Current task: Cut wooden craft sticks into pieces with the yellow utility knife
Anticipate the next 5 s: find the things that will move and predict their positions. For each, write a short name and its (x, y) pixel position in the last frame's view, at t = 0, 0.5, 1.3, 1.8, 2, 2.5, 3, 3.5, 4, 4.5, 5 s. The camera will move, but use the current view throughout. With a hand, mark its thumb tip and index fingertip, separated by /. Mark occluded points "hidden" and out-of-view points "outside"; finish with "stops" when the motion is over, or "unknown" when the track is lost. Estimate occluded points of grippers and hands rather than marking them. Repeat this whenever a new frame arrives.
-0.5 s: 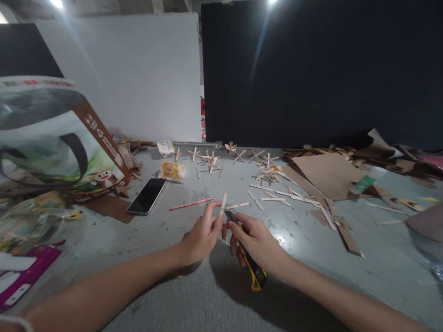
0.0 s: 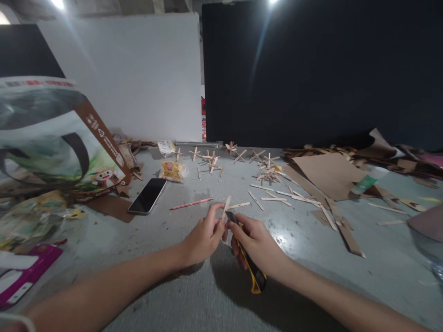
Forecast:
yellow and black utility knife: (248, 255) (250, 255) (253, 239) (251, 240) (249, 242) (248, 248) (250, 250) (249, 250) (250, 251) (251, 252) (254, 250)
left hand: (226, 221)/(227, 211) (225, 217)/(227, 211) (228, 214)/(227, 216) (225, 210)/(221, 215) (233, 218)/(231, 216) (227, 211)/(226, 211) (228, 217)/(226, 229) (227, 216)/(227, 226) (225, 217)/(228, 225) (225, 219)/(225, 230) (226, 220)/(226, 230)
right hand: (225, 223)/(230, 236) (229, 219)/(230, 232) (238, 206)/(241, 215) (230, 212)/(238, 223) (228, 215)/(230, 222) (229, 216)/(230, 223) (228, 219)/(228, 227) (227, 219)/(226, 227) (225, 220)/(227, 229) (225, 220)/(227, 230) (228, 222)/(226, 227)

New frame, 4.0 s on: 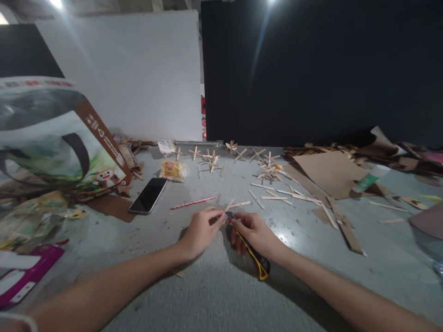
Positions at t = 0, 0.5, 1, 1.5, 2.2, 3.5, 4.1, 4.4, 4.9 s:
yellow and black utility knife: (251, 250) (252, 251) (255, 249) (251, 248) (251, 251) (252, 250) (255, 241) stops
left hand: (226, 216)/(228, 224) (226, 218)/(225, 229) (226, 219)/(227, 229) (229, 214)/(227, 215) (224, 217)/(224, 220) (224, 217)/(224, 215) (226, 210)/(221, 212) (229, 214)/(227, 220) (224, 209)/(220, 218)
right hand: (226, 219)/(228, 228) (226, 220)/(227, 229) (229, 221)/(226, 227) (227, 219)/(224, 225) (225, 221)/(224, 227) (229, 219)/(222, 223) (233, 214)/(233, 219) (239, 205)/(240, 208) (234, 211)/(241, 219)

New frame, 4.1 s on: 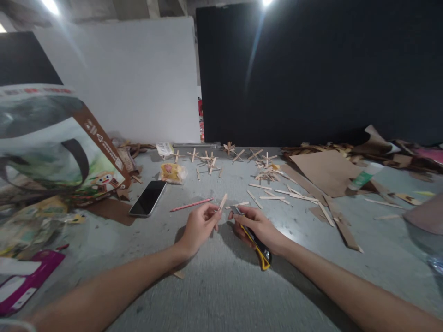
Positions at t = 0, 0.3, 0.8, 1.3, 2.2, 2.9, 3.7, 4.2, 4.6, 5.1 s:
yellow and black utility knife: (253, 241) (256, 236) (254, 239) (255, 240) (251, 250) stops
wooden craft stick: (221, 205) (228, 211) (223, 213) (211, 211) (224, 208) (222, 211) stops
left hand: (225, 211)/(220, 213) (228, 215)/(226, 221) (223, 210)/(219, 219) (211, 198)/(211, 208) (230, 214)/(229, 217) (231, 220)/(229, 220) (231, 222)/(233, 214) (231, 224)/(233, 216) (231, 222)/(234, 217) (230, 223)/(230, 227)
right hand: (231, 215)/(231, 219) (237, 206)/(239, 209) (233, 212)/(240, 219) (233, 212)/(240, 220) (225, 223)/(230, 230) (226, 221)/(233, 233) stops

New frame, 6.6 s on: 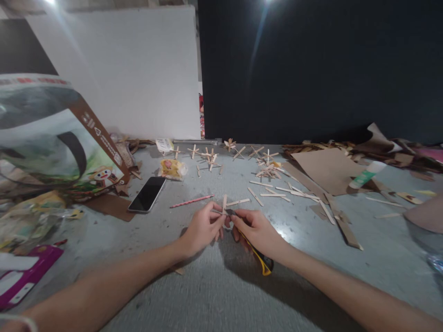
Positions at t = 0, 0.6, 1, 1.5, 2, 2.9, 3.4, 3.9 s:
yellow and black utility knife: (252, 246) (252, 246) (252, 248) (248, 251) (249, 254) stops

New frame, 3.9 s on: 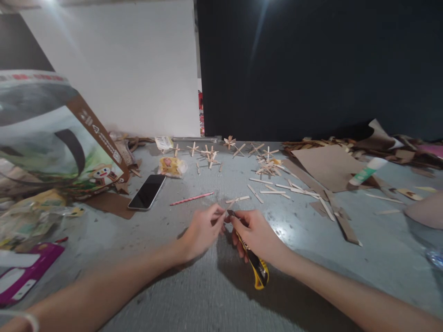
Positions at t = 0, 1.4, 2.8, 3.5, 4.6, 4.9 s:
yellow and black utility knife: (250, 253) (252, 243) (248, 240) (245, 210) (240, 216) (240, 216)
left hand: (228, 216)/(226, 220) (231, 213)/(224, 215) (228, 206)/(223, 211) (230, 208)/(230, 213) (235, 217)/(232, 222) (235, 216)/(234, 223)
right hand: (225, 220)/(228, 230) (230, 211)/(227, 222) (230, 211)/(224, 217) (241, 213)/(232, 208) (238, 223)/(229, 219) (239, 221)/(230, 219)

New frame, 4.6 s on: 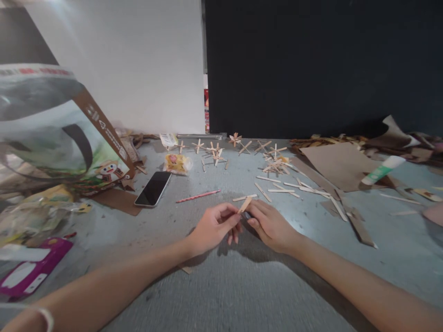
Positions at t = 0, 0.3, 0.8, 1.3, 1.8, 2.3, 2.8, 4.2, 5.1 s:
left hand: (246, 215)/(241, 220) (246, 214)/(243, 222) (246, 214)/(238, 230) stops
right hand: (248, 221)/(237, 217) (249, 219)/(238, 217) (248, 218)/(242, 222) (245, 222)/(240, 222) (248, 221)/(237, 217) (249, 219)/(247, 224) (249, 218)/(245, 222) (247, 217)/(241, 217) (246, 219)/(242, 221)

